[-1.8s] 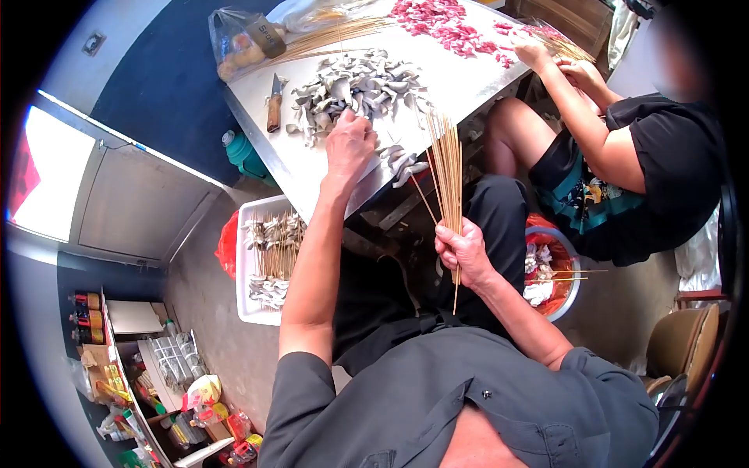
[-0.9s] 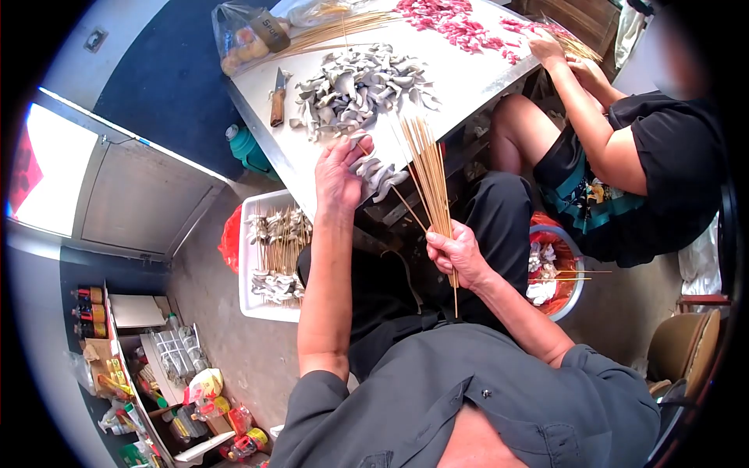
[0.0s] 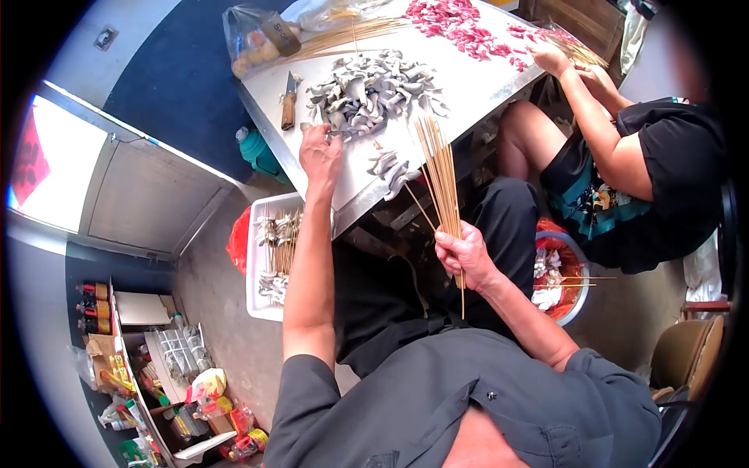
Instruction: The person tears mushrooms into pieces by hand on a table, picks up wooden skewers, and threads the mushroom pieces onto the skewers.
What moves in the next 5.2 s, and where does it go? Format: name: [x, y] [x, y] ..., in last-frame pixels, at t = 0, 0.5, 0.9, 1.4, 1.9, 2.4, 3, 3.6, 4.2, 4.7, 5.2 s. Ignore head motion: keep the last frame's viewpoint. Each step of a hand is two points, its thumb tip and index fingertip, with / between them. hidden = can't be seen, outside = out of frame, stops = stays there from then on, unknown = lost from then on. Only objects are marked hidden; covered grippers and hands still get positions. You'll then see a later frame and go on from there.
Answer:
bundle of wooden skewers: [445, 197] [435, 203] [434, 204] [433, 205] [433, 209] [434, 213] [441, 209] [437, 191] [403, 202] [426, 210] [417, 201]
skewers threaded with mushrooms: [398, 175] [387, 187] [385, 189] [384, 191] [387, 194] [389, 197] [420, 239] [399, 196] [351, 192] [330, 199] [378, 184]
grey oyster mushroom piece: [335, 135] [343, 144] [357, 151] [355, 153] [357, 156] [375, 173] hidden hidden hidden hidden hidden
left hand: [332, 135]/[327, 127] [337, 148]/[335, 144] [357, 151]/[352, 147] [353, 153]/[346, 152] [356, 158]/[349, 154] [363, 165]/[358, 169] [412, 217]/[405, 218] [364, 191]/[361, 190] [342, 188]/[343, 178] [314, 188]/[313, 183] [348, 165]/[355, 169]
right hand: [440, 234]/[441, 235] [431, 241]/[432, 243] stops

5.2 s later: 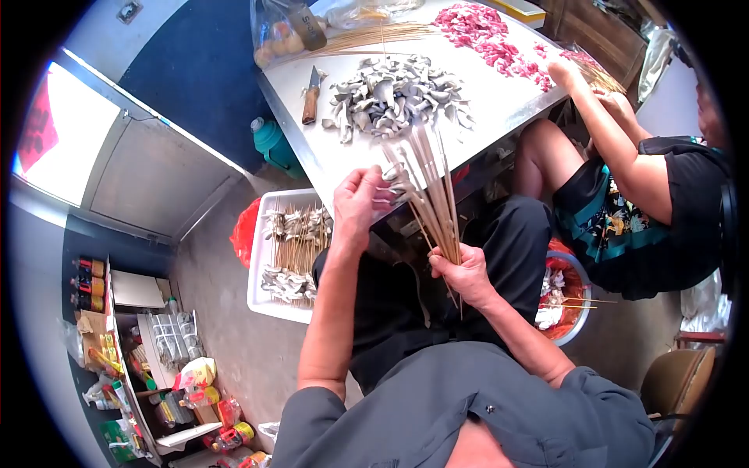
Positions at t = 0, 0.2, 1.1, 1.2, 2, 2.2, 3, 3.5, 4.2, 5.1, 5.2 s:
bundle of wooden skewers: [438, 211] [455, 196] [463, 198] [462, 198] [455, 205] [453, 206] [455, 206] [461, 206] [416, 213] [438, 229] [438, 229]
skewers threaded with mushrooms: [401, 190] [414, 184] [413, 185] [412, 186] [405, 193] [402, 196] [404, 193] [408, 190] [377, 197] [335, 189] [335, 190]
grey oyster mushroom piece: hidden hidden [348, 125] [355, 120] [372, 147] [375, 149] [376, 152] [399, 160] hidden hidden hidden
left hand: [373, 167]/[379, 172] [331, 133]/[334, 132] [346, 121]/[343, 122] [351, 124]/[349, 122] [362, 133]/[370, 142] [363, 137]/[372, 144] [364, 143]/[373, 143] [382, 150]/[386, 155] [375, 178]/[378, 172] [326, 178]/[322, 169] [326, 179]/[321, 169]
right hand: [432, 259]/[431, 255] [446, 253]/[443, 251] [457, 250]/[450, 250] unknown

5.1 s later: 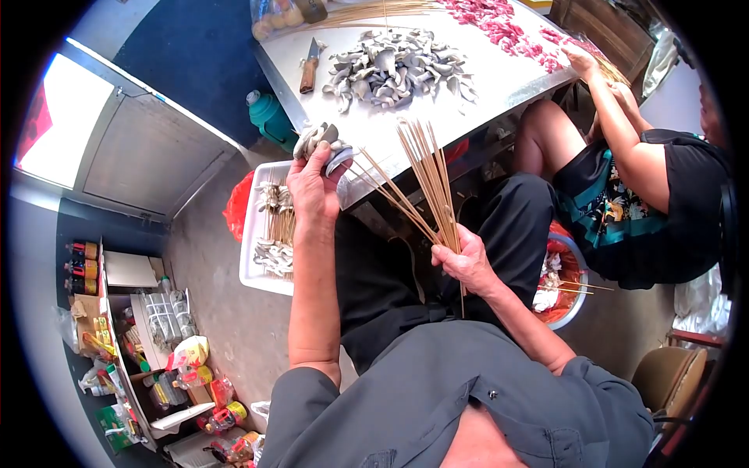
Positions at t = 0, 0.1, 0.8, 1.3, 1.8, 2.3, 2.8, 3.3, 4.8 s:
skewers threaded with mushrooms: [332, 154] [333, 155] [334, 154] [336, 153] [335, 155] [334, 154] [343, 159] [373, 171] [375, 187]

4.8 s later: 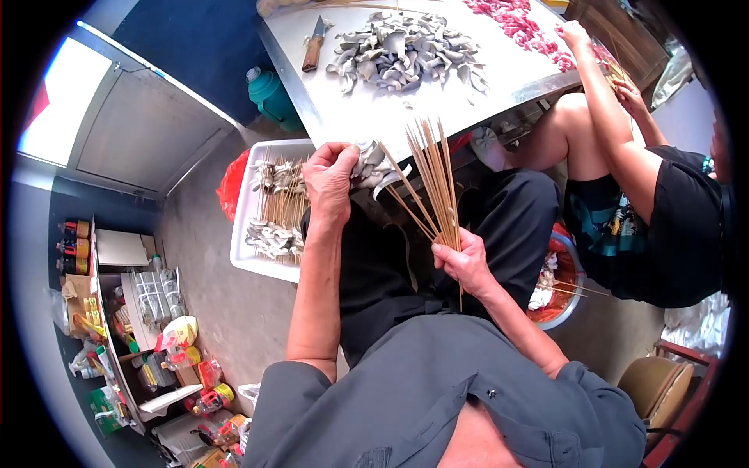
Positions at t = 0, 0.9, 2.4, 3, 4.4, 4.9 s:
bundle of wooden skewers: [440, 199] [443, 213] [413, 190] [388, 188] [407, 209] [416, 215]
skewers threaded with mushrooms: [377, 173] [392, 200] [394, 218] [264, 203] hidden hidden
left hand: [353, 146]/[353, 147] [374, 175]/[373, 177] [388, 210]/[390, 201] [238, 191]/[232, 185] [228, 187]/[243, 193] outside
right hand: [436, 246]/[437, 246] [434, 260]/[436, 260] [412, 234]/[408, 234] [390, 238]/[387, 236] [405, 246]/[402, 249] [414, 253]/[411, 258]

